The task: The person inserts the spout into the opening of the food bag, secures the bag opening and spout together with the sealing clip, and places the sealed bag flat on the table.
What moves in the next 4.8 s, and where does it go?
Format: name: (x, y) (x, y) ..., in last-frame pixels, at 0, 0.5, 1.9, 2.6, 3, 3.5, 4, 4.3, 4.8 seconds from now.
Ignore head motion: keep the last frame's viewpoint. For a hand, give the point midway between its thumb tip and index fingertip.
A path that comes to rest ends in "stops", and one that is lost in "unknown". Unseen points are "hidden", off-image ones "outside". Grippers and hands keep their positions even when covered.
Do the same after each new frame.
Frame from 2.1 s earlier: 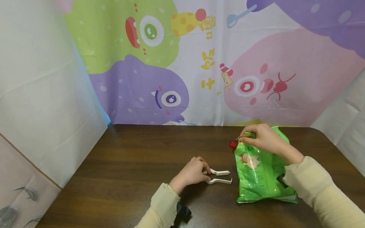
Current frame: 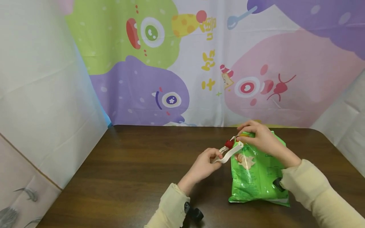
green snack bag: (258, 169) (257, 169) (252, 171) (250, 170) (249, 170) (249, 170) (249, 170) (247, 169) (240, 166)
white sealing clip: (229, 151) (231, 147) (235, 142) (231, 140) (230, 141) (230, 141) (230, 142) (227, 141) (221, 139)
red-capped spout: (230, 144) (229, 143) (225, 144) (223, 144) (223, 144) (223, 144) (223, 145) (219, 144) (213, 142)
left hand: (218, 159) (221, 157) (220, 151) (218, 152) (217, 153) (217, 153) (217, 153) (214, 153) (209, 152)
right hand: (232, 137) (232, 135) (228, 138) (231, 125) (232, 128) (232, 128) (231, 129) (239, 128) (254, 136)

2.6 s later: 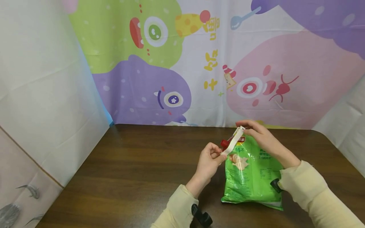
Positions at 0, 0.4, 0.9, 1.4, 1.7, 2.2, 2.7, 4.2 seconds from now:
green snack bag: (252, 170) (251, 170) (251, 170) (251, 171) (249, 169) (242, 167) (236, 167) (228, 171)
white sealing clip: (233, 141) (232, 141) (232, 141) (232, 142) (229, 141) (223, 139) (216, 139) (205, 147)
red-capped spout: (225, 144) (225, 144) (225, 144) (225, 145) (221, 144) (215, 142) (209, 142) (201, 147)
left hand: (220, 152) (219, 153) (219, 153) (219, 153) (216, 153) (211, 152) (204, 151) (198, 156)
right hand: (234, 126) (234, 128) (234, 128) (233, 129) (241, 128) (256, 136) (247, 149) (241, 157)

